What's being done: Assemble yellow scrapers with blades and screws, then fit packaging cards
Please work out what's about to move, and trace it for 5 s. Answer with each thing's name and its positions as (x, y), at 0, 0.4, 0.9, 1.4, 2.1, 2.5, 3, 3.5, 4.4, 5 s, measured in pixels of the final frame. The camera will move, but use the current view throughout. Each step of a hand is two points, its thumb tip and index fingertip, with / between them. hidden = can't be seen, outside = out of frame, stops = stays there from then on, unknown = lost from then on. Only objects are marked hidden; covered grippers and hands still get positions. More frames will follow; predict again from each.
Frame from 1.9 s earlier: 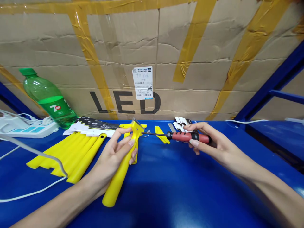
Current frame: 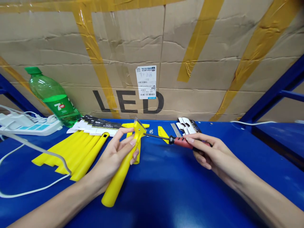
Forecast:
yellow scraper with fitted blade: (122, 165) (124, 168) (123, 169) (123, 170) (125, 168) (125, 167) (126, 171) (123, 165) (122, 163) (124, 165)
red and black screwdriver: (185, 142) (196, 135) (192, 139) (190, 138) (186, 138) (187, 136) (190, 139) (185, 138) (186, 137) (186, 140)
left hand: (140, 138)/(136, 132) (141, 140)/(139, 134) (141, 143)/(139, 133) (141, 143)/(138, 134) (142, 141)/(137, 132) (143, 142)/(138, 132) (144, 144)/(140, 135) (139, 139)/(135, 132) stops
right hand: (186, 137)/(181, 139) (200, 133)/(198, 130) (198, 140)/(195, 134) (196, 139)/(194, 134) (202, 131)/(196, 134) (198, 134)/(195, 134) (208, 125)/(198, 134) (198, 136)/(191, 132) (198, 139)/(195, 133) (203, 126)/(195, 137)

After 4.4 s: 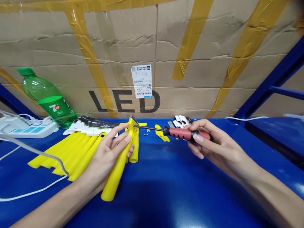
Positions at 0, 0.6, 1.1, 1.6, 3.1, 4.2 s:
left hand: (135, 136)/(131, 126) (136, 137)/(132, 127) (137, 137)/(132, 126) (135, 136)/(130, 124) (139, 139)/(132, 126) (142, 140)/(135, 128)
right hand: (192, 134)/(190, 129) (197, 123)/(190, 134) (195, 127)/(189, 131) (191, 136)/(188, 129) (196, 125)/(189, 132) (183, 139)/(176, 134)

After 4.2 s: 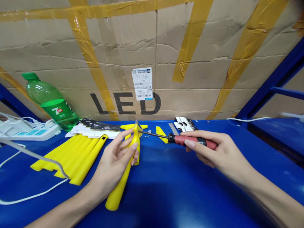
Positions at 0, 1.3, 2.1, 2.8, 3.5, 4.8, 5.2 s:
yellow scraper with fitted blade: (124, 168) (137, 153) (150, 151) (149, 149) (138, 130) (154, 131) (159, 145)
red and black screwdriver: (185, 141) (183, 148) (188, 161) stops
black and white packaging card: (186, 124) (186, 124) (188, 125) (185, 125) (168, 145) (175, 130) (168, 155)
left hand: (143, 143)/(136, 131) (164, 135)/(151, 122) (170, 129)/(167, 131) (154, 131)/(150, 117) (143, 125)/(135, 121) (134, 126)/(137, 119) (140, 128)/(139, 125)
right hand: (184, 142)/(177, 136) (187, 156)/(179, 145) (192, 133)/(185, 127) (191, 129)/(193, 124) (171, 142)/(177, 156) (174, 139)/(175, 123) (169, 154)/(168, 139)

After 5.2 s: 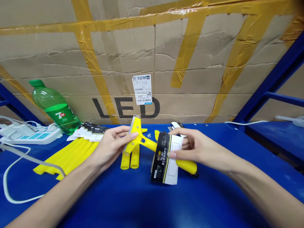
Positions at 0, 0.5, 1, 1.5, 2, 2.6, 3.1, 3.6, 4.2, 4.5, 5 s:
yellow scraper with fitted blade: (158, 149) (173, 170) (173, 174) (143, 149) (87, 143) (86, 165) (85, 167) (92, 173) stops
black and white packaging card: (166, 158) (156, 156) (156, 151) (160, 125) (126, 117) (107, 137) (108, 134) stops
yellow scraper handle: (126, 151) (126, 151) (126, 151) (126, 151) (126, 151) (126, 151) (126, 151) (128, 148) (156, 144) (154, 138) (144, 141)
left hand: (139, 132)/(139, 129) (152, 138)/(148, 139) (151, 138)/(151, 141) (149, 143)/(143, 131) (111, 139)/(108, 127) (100, 153)/(101, 149) (116, 145)/(117, 147) (130, 143)/(132, 138) (153, 148)/(152, 147) (157, 143)/(162, 134) (146, 143)/(152, 137)
right hand: (167, 157)/(166, 143) (157, 152)/(162, 140) (157, 149)/(160, 139) (161, 120)/(162, 118) (124, 115)/(133, 111) (110, 135)/(108, 129) (128, 131)/(124, 132) (167, 140)/(166, 140) (179, 128)/(176, 124) (178, 127)/(175, 129) (174, 134)/(172, 131)

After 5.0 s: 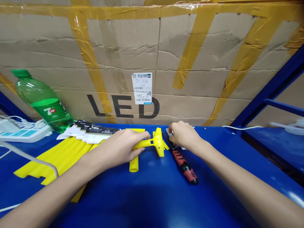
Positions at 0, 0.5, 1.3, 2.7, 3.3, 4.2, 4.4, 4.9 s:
yellow scraper handle: (141, 144) (141, 145) (140, 151) (136, 147) (133, 148) (138, 150) stops
silver metal blade: hidden (171, 136) (164, 148) (155, 145) (152, 146) (156, 153) (157, 155) (158, 155)
small yellow clamp plate: (165, 145) (165, 145) (165, 145) (165, 145) (159, 141) (173, 128) (179, 133) (167, 145)
left hand: (144, 147)/(151, 140) (143, 148)/(150, 140) (131, 155)/(144, 148) (132, 152)/(140, 145) (131, 153)/(137, 145) (135, 156)/(144, 148) (136, 158)/(144, 150) (137, 158)/(146, 151)
right hand: (173, 137)/(171, 133) (177, 133)/(171, 125) (161, 149)/(166, 149) (173, 136)/(168, 134) (162, 143)/(157, 134) (174, 129)/(172, 131) (178, 134)/(181, 132) (155, 152)/(164, 159)

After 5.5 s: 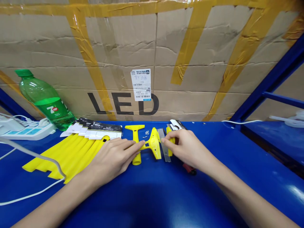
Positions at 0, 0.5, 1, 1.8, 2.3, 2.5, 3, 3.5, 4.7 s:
small yellow clamp plate: (170, 140) (170, 143) (170, 143) (171, 141) (174, 137) (176, 133) (180, 132) (177, 131) (163, 140)
right hand: (163, 140)/(165, 149) (159, 140)/(163, 148) (159, 139)/(164, 148) (158, 141)/(163, 146) (164, 134)/(166, 127) (167, 135)/(175, 124) (168, 131)/(178, 132) (171, 127)/(179, 132) (162, 144)/(167, 140)

